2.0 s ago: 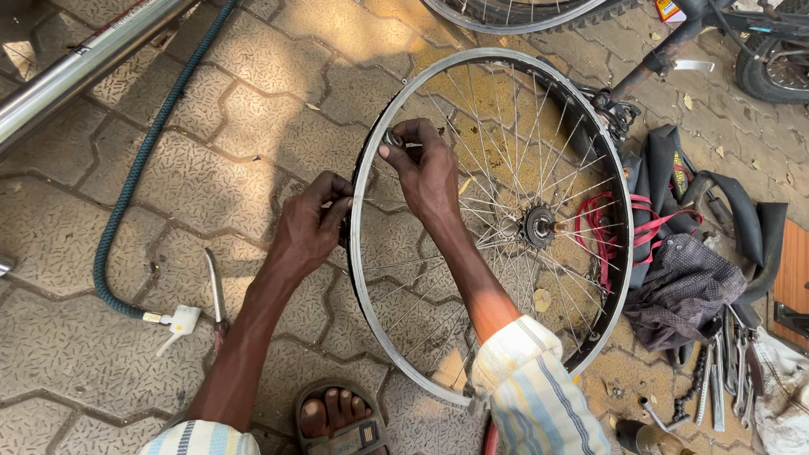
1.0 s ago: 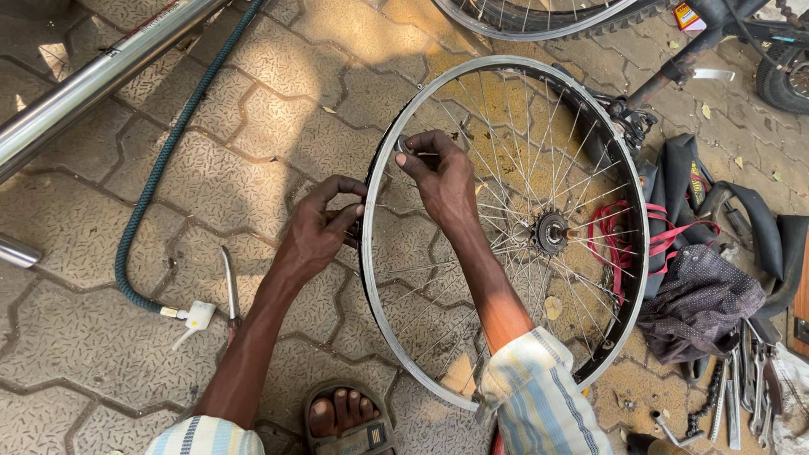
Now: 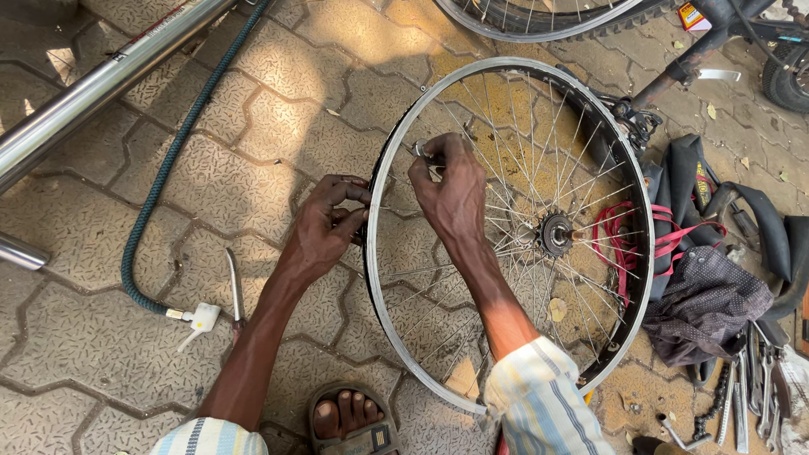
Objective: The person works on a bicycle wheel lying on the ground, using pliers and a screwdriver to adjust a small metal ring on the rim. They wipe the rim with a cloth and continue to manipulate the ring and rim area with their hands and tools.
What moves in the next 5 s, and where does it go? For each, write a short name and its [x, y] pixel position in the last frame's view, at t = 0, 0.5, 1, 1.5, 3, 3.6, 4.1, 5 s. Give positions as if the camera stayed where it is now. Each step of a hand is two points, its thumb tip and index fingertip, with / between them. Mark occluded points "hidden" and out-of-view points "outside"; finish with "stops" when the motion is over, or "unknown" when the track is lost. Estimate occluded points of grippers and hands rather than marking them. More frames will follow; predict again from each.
round metal spoke key: [421, 152] [398, 179] [399, 178] [404, 180] [399, 180] stops
right hand: [426, 158]/[431, 151] [408, 179]/[408, 173] [413, 164]/[420, 167] [396, 192]/[403, 182] [395, 185]/[397, 180] [397, 179]/[398, 185] [390, 194]/[391, 173] [404, 168]/[407, 173]

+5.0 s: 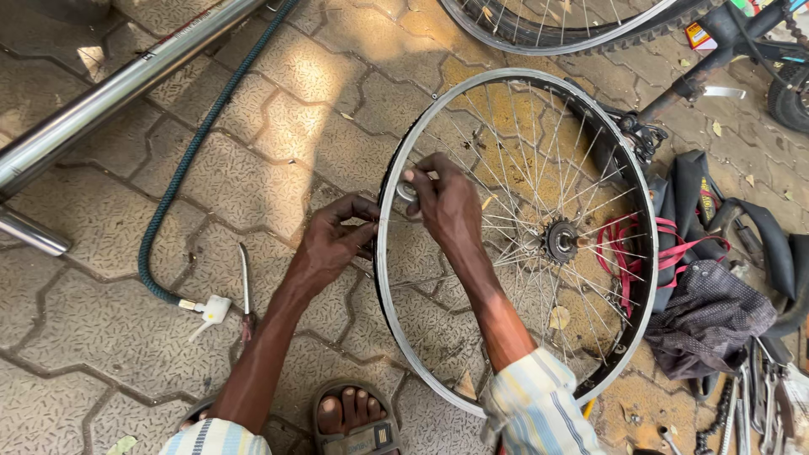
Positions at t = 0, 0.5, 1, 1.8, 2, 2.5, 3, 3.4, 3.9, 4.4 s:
left hand: [376, 229]/[379, 219] [353, 203]/[353, 198] [384, 181]/[383, 180] [375, 190]/[372, 186] [364, 193]/[361, 188] [383, 205]/[379, 186] [389, 192]/[393, 182] stops
right hand: [414, 173]/[415, 178] [422, 181]/[416, 188] [405, 199]/[405, 190] [404, 185]/[408, 186] [400, 205]/[394, 182] [401, 213]/[409, 189] [396, 217]/[402, 183] [397, 206]/[407, 182] [401, 210]/[402, 182] [398, 212]/[409, 178]

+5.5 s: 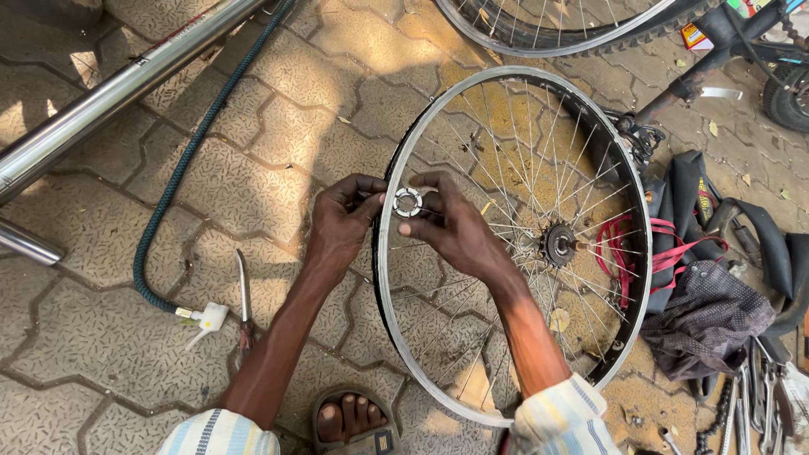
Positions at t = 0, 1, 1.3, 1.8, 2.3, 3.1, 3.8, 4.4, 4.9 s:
round metal spoke key: [407, 202] [405, 205] [403, 202] [397, 203] [453, 177] [416, 190] [405, 185] [406, 188] [403, 196]
left hand: [383, 199]/[387, 192] [381, 201]/[385, 194] [381, 201]/[387, 192] [377, 202]/[380, 196] [356, 186]/[366, 197] [378, 190]/[375, 175] [385, 180]/[391, 170] [387, 179]/[396, 197] [389, 179]/[405, 193]
right hand: [403, 223]/[409, 191] [396, 228]/[406, 190] [409, 195]/[410, 193] [407, 206]/[396, 194] [465, 179]/[450, 169] [412, 206]/[409, 171] [400, 196]/[399, 173] [414, 181]/[411, 165] [407, 212]/[410, 191]

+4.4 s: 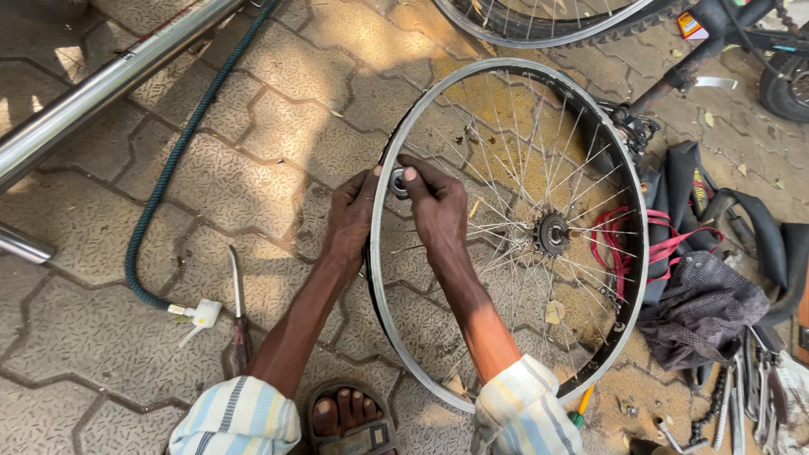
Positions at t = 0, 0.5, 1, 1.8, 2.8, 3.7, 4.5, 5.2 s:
right hand: [408, 174]/[405, 159] [401, 206]/[404, 184] [395, 207]/[400, 178] [408, 177]/[400, 172] [414, 195]/[411, 192] [400, 200]/[402, 170] [392, 205]/[397, 176] [407, 174]/[401, 179]

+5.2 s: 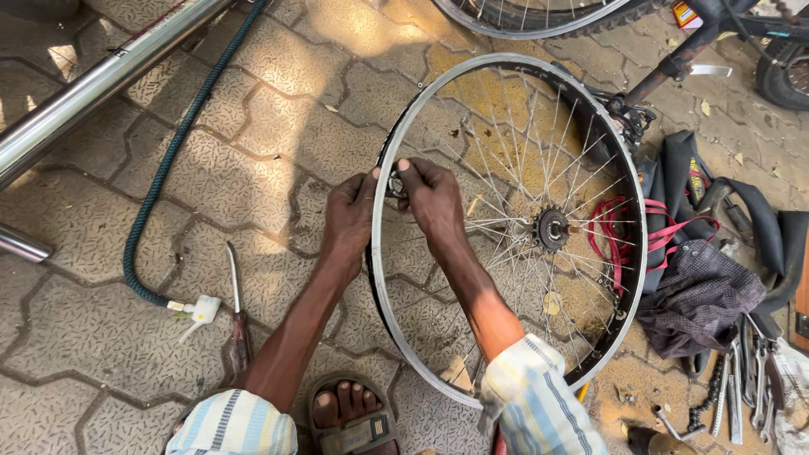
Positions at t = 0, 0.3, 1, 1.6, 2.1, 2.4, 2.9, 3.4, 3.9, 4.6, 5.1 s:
bare spoked bicycle wheel: [508, 231] [507, 230] [510, 232] [509, 231] [508, 232] [509, 230] [509, 232] [508, 231] [504, 229] [478, 212] [485, 197]
round metal spoke key: [397, 185] [400, 183] [398, 190] [399, 186] [398, 186] [396, 187] [392, 188] [392, 187] [392, 183] [373, 178] [373, 178]
red-handled pliers: hidden hidden [507, 434] [507, 434] [507, 434] [507, 434] [507, 434] [507, 434] [507, 434] [507, 434] [525, 432]
left hand: [378, 174]/[389, 191] [379, 170]/[391, 187] [377, 179]/[383, 177] [381, 176]/[388, 173] [375, 174]/[388, 190] [378, 175]/[384, 164] [377, 177]/[381, 171] [374, 176]/[380, 173] [371, 180]/[382, 183] [348, 155]/[365, 175] [335, 156]/[351, 169]
right hand: [403, 168]/[398, 173] [397, 197]/[407, 167] [394, 164]/[403, 203] [396, 193]/[399, 172] [388, 203]/[399, 168] [394, 195]/[398, 167] [397, 178]/[397, 175] [398, 190]/[397, 191] [384, 186]/[393, 180] [588, 419]/[591, 416] [513, 448]/[513, 423]

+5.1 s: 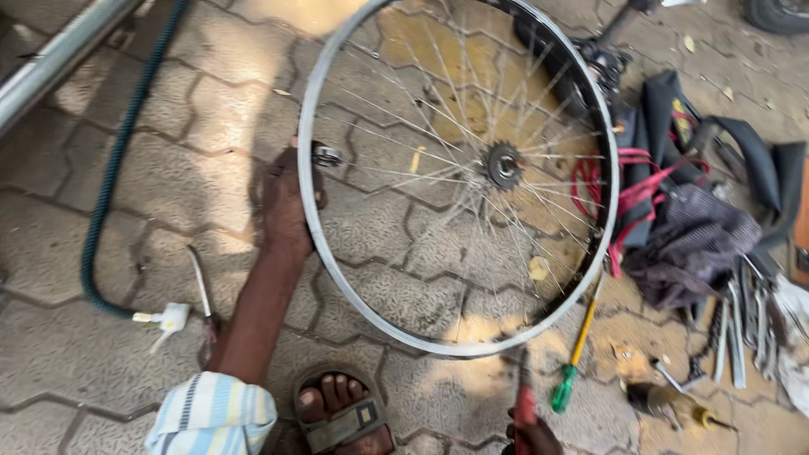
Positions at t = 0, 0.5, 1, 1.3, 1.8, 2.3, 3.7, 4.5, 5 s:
bare spoked bicycle wheel: [458, 167] [466, 169] [466, 167] [465, 170] [467, 172] [467, 173] [470, 174] stops
round metal spoke key: [327, 155] [327, 155] [327, 155] [327, 155] [327, 155] [331, 165] [345, 165] [339, 178] [348, 165]
red-handled pliers: [525, 398] [425, 255] [375, 226] [352, 272] [287, 309] stops
left hand: [295, 143]/[315, 155] [306, 138]/[334, 162] [308, 143]/[333, 172] [306, 141]/[336, 166] [308, 131]/[318, 180] [311, 130]/[321, 175] [300, 139]/[332, 169] [316, 196]/[313, 199] [283, 163]/[307, 169]
right hand: [517, 413]/[515, 389] [429, 273]/[432, 267] [373, 244]/[391, 236] [354, 321]/[378, 285] [360, 280]/[351, 265] [350, 175]/[334, 153] [339, 143]/[343, 165] [353, 171]/[348, 168] [358, 154]/[353, 155]

